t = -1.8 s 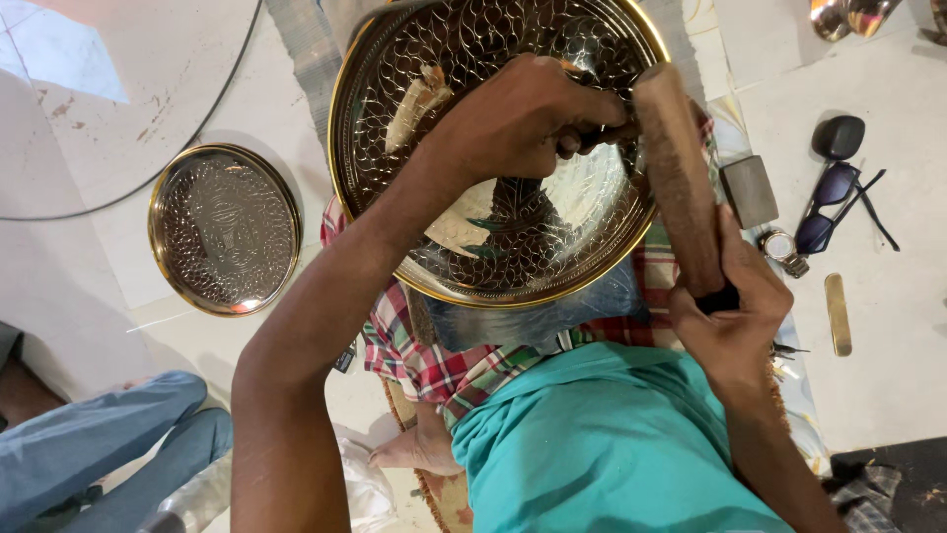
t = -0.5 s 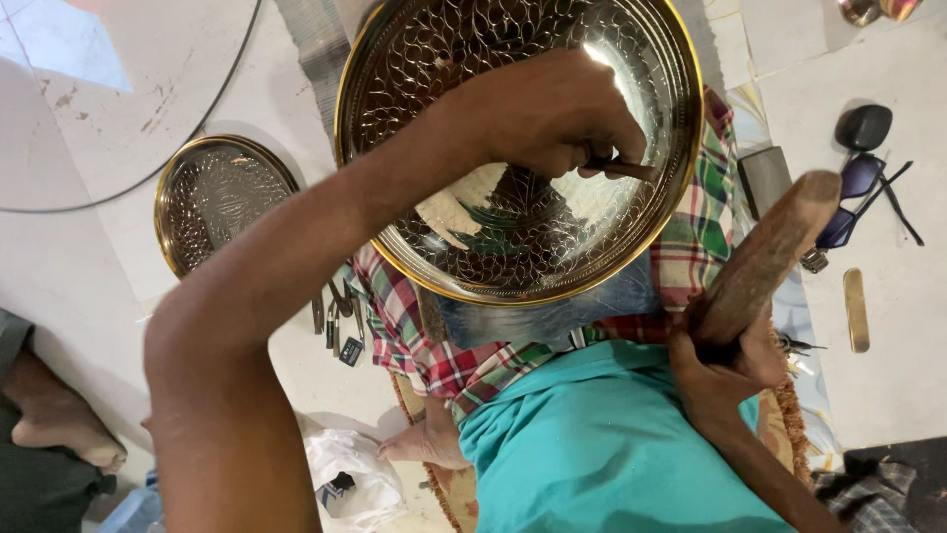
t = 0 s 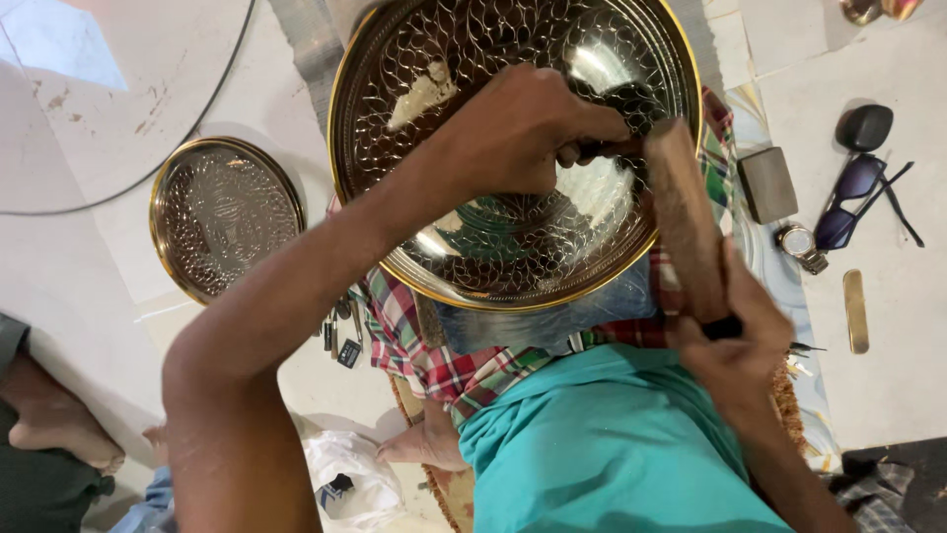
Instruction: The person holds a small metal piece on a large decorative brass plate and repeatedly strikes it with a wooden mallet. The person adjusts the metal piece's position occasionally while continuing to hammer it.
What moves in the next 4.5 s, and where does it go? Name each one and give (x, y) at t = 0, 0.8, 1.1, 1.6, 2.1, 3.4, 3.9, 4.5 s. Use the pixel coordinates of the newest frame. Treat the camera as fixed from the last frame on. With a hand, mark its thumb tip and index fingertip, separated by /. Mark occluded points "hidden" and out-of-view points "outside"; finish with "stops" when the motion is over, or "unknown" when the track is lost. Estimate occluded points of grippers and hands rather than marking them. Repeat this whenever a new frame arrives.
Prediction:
wooden mallet stick: (690, 225) (766, 147) (690, 156) (718, 210) (734, 286) (681, 144) (684, 134) (714, 168)
small metal chisel punch: (610, 148) (597, 130) (589, 141) (602, 153) (608, 188) (551, 140) (541, 148) (579, 153)
left hand: (565, 148)/(616, 144) (558, 142)/(626, 108) (555, 142)/(614, 118) (552, 149)/(610, 146) (586, 166)/(621, 181) (514, 148)/(566, 106) (520, 140)/(558, 120) (534, 158)/(597, 135)
right hand: (678, 318)/(724, 247) (716, 274)/(768, 190) (722, 271)/(738, 170) (694, 308)/(717, 263) (683, 328)/(720, 293) (760, 241)/(774, 152) (716, 252)/(726, 150) (735, 262)/(769, 180)

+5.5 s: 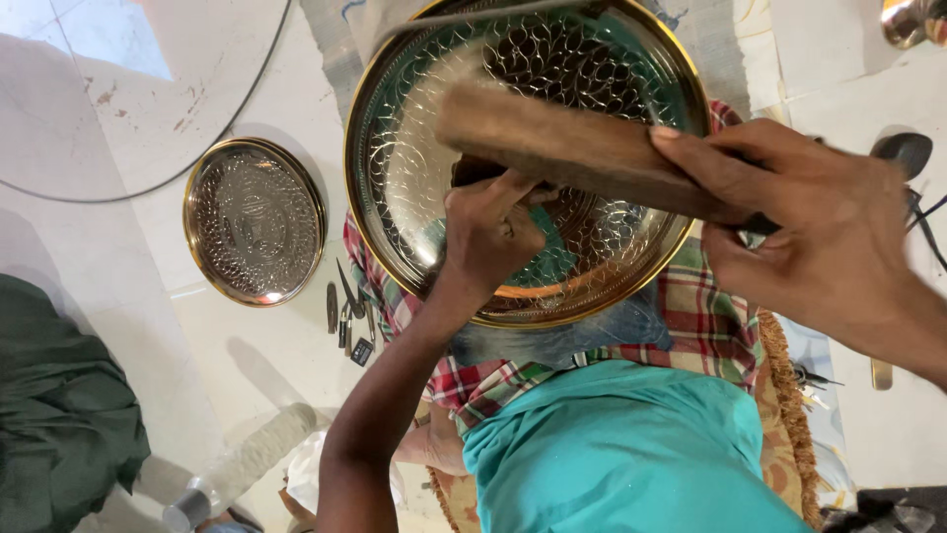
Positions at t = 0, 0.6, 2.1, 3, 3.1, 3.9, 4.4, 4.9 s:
wooden mallet stick: (599, 155) (592, 118) (705, 148) (670, 185) (737, 168) (678, 212) (722, 228) (717, 208)
small metal chisel punch: (530, 192) (548, 180) (565, 165) (581, 181) (600, 179) (600, 198) (598, 198) (587, 147)
left hand: (518, 187)/(553, 154) (521, 191)/(550, 158) (543, 177)/(574, 138) (548, 188)/(613, 158) (550, 190)/(622, 164) (548, 204)/(617, 184) (552, 201)/(610, 183) (553, 162)/(604, 121)
right hand: (723, 227)/(674, 139) (699, 225)/(669, 96) (704, 268)/(744, 172) (743, 290)/(741, 194) (734, 291)/(743, 197) (691, 310)/(716, 227) (713, 312)/(749, 239) (701, 309)/(744, 229)

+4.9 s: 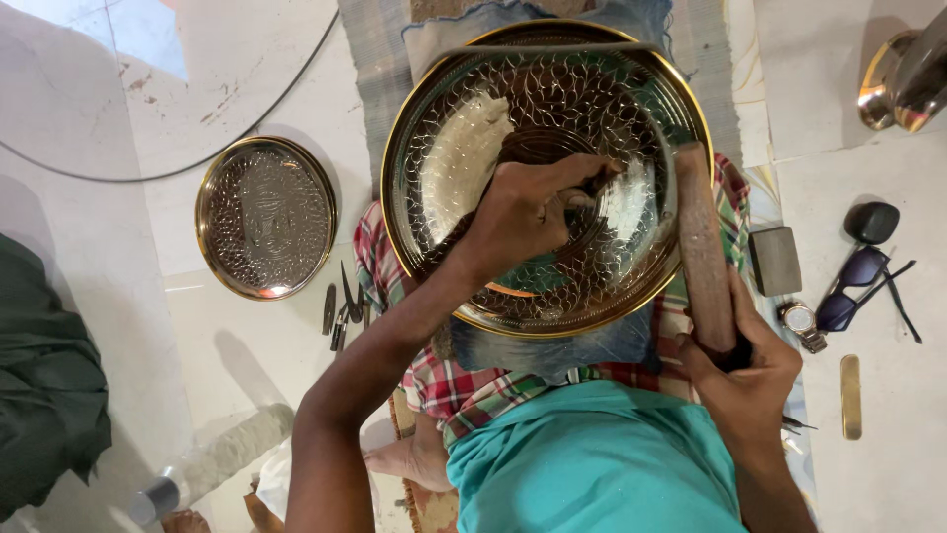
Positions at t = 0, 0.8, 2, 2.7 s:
wooden mallet stick: (707, 252) (720, 227) (723, 232) (664, 195)
small metal chisel punch: (595, 181) (616, 207) (605, 197) (574, 209)
left hand: (562, 191)/(613, 159) (565, 206)/(630, 192) (564, 204)/(618, 185) (550, 207)/(602, 177)
right hand: (687, 345)/(730, 273) (711, 319)/(749, 248) (737, 327)/(775, 259) (739, 272)/(716, 177)

